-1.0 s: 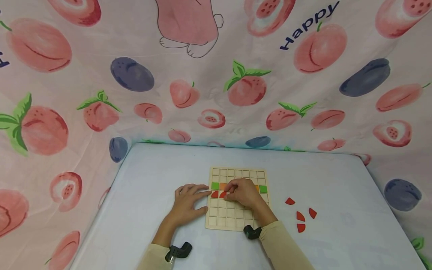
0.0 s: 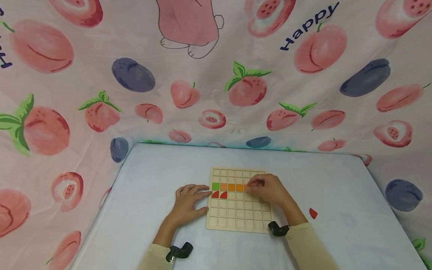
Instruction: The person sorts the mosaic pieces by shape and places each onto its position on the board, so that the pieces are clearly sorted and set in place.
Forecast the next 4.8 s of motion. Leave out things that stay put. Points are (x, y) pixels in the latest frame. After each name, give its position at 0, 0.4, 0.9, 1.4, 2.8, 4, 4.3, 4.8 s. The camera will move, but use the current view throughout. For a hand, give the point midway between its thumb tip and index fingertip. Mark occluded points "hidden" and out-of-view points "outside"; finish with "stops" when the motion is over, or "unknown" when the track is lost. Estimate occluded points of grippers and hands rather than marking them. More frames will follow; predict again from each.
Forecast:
red quarter-circle mosaic piece: (290, 202) (290, 202) (290, 202) (289, 201) (258, 195) (232, 193) stops
right hand: (248, 188) (270, 188) (288, 196) (290, 201) (257, 192) (235, 192) stops

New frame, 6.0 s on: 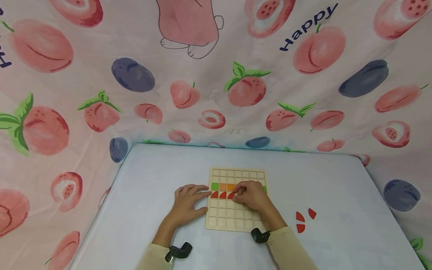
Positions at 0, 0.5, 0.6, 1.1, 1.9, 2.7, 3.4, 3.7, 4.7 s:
red quarter-circle mosaic piece: (300, 217) (300, 217) (300, 217) (300, 217) (300, 217) (290, 207) (275, 200) (266, 199) (247, 192)
right hand: (235, 196) (236, 196) (238, 195) (261, 196) (291, 212) (289, 208) (273, 199) (266, 198) (247, 192)

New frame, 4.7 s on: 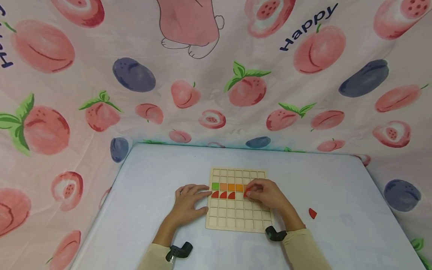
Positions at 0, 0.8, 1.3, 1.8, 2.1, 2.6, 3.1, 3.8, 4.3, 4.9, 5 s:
red quarter-circle mosaic piece: (247, 192) (239, 194) stops
right hand: (247, 192) (242, 193) (242, 193) (242, 194) (243, 196) (243, 196) (243, 196) (271, 196) (298, 205) (310, 210) (308, 210)

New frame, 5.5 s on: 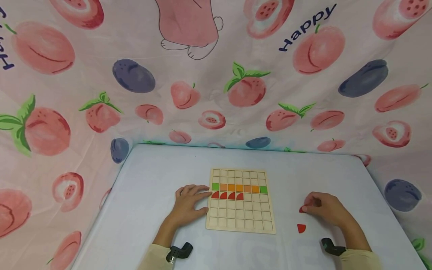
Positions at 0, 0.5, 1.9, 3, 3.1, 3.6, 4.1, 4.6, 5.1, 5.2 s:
red quarter-circle mosaic piece: (302, 210) (284, 203) (252, 195) (248, 196) stops
right hand: (303, 207) (285, 200) (255, 193) (251, 193) (251, 194) (251, 195) (251, 196) (252, 196) (278, 197) (285, 202)

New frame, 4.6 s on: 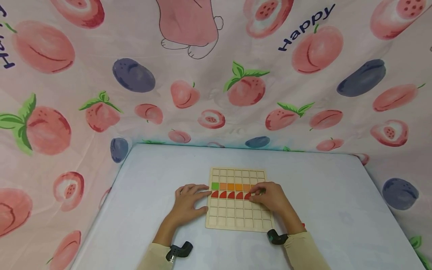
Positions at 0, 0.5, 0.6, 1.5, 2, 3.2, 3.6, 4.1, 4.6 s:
red quarter-circle mosaic piece: (304, 226) (304, 226) (304, 226) (293, 214) (293, 209) (265, 196) (258, 195) stops
right hand: (252, 195) (278, 196) (284, 201) (292, 211) (293, 210) (268, 193) (261, 192) stops

